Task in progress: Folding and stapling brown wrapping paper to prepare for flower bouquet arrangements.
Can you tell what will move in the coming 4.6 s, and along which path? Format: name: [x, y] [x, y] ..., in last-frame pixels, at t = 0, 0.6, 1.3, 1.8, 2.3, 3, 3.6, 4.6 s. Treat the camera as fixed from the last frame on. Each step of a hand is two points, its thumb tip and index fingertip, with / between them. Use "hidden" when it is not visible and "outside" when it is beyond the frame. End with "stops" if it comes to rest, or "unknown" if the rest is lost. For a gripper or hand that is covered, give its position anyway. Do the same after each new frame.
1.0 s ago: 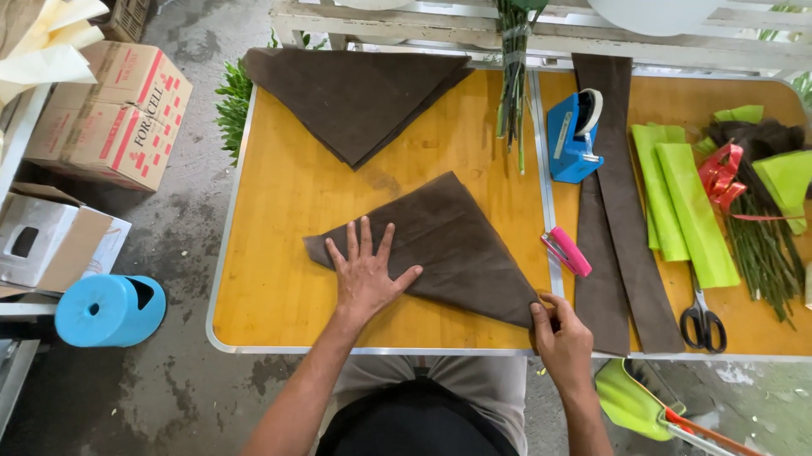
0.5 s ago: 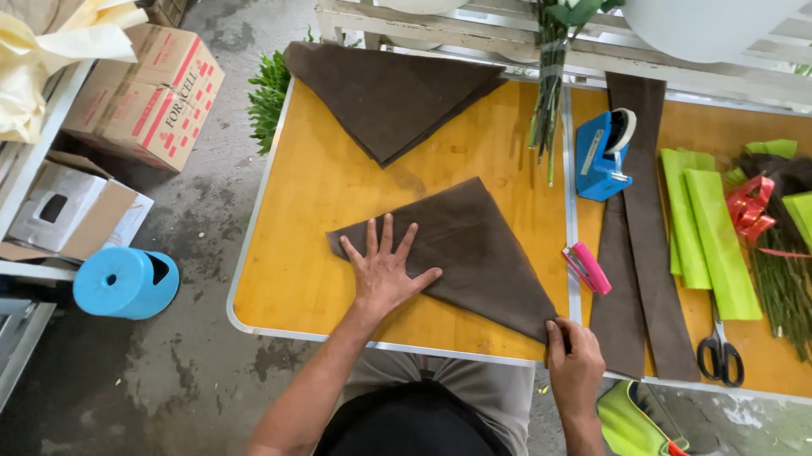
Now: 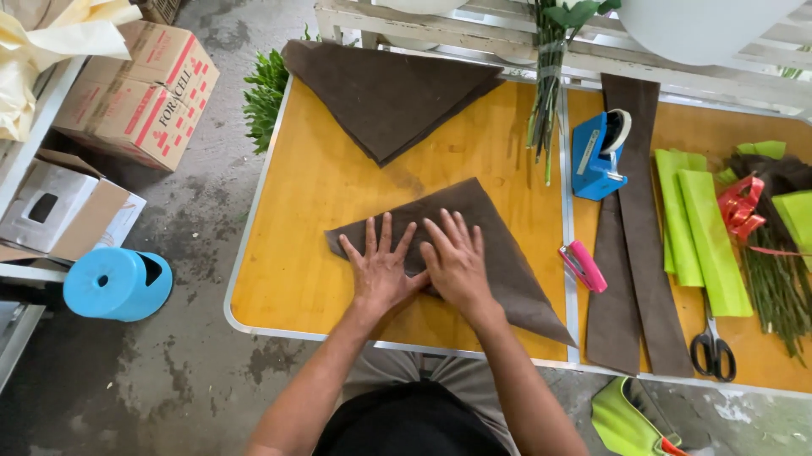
folded brown wrapping paper: [462, 253] [452, 247] [444, 223] stops
left hand: [435, 275]/[413, 227] [436, 269]/[414, 222] [418, 233]/[402, 197] [274, 181]/[263, 163] [435, 245]/[435, 215] [436, 247]/[431, 213] [390, 236]/[385, 210] [432, 219]/[422, 193]
right hand: [423, 245]/[426, 220] [464, 200]/[477, 180] [467, 239]/[470, 218] [481, 249]/[485, 226] [481, 245]/[487, 222] [558, 303]/[569, 284] [449, 245]/[452, 224] [451, 225]/[454, 201]

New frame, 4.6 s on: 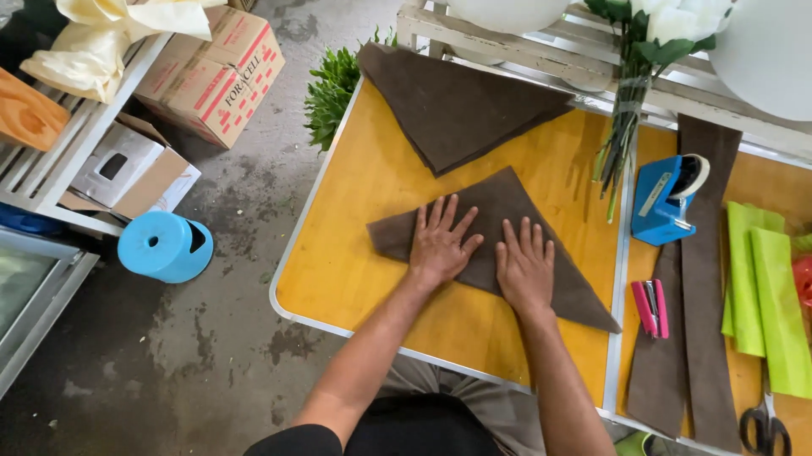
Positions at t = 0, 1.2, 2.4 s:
folded brown wrapping paper: [495, 241] [478, 256] [449, 323]
left hand: [484, 238]/[476, 210] [449, 245]/[438, 236] [478, 275]/[476, 265]
right hand: [500, 246]/[506, 222] [495, 309]/[529, 280] [528, 292]/[545, 276]

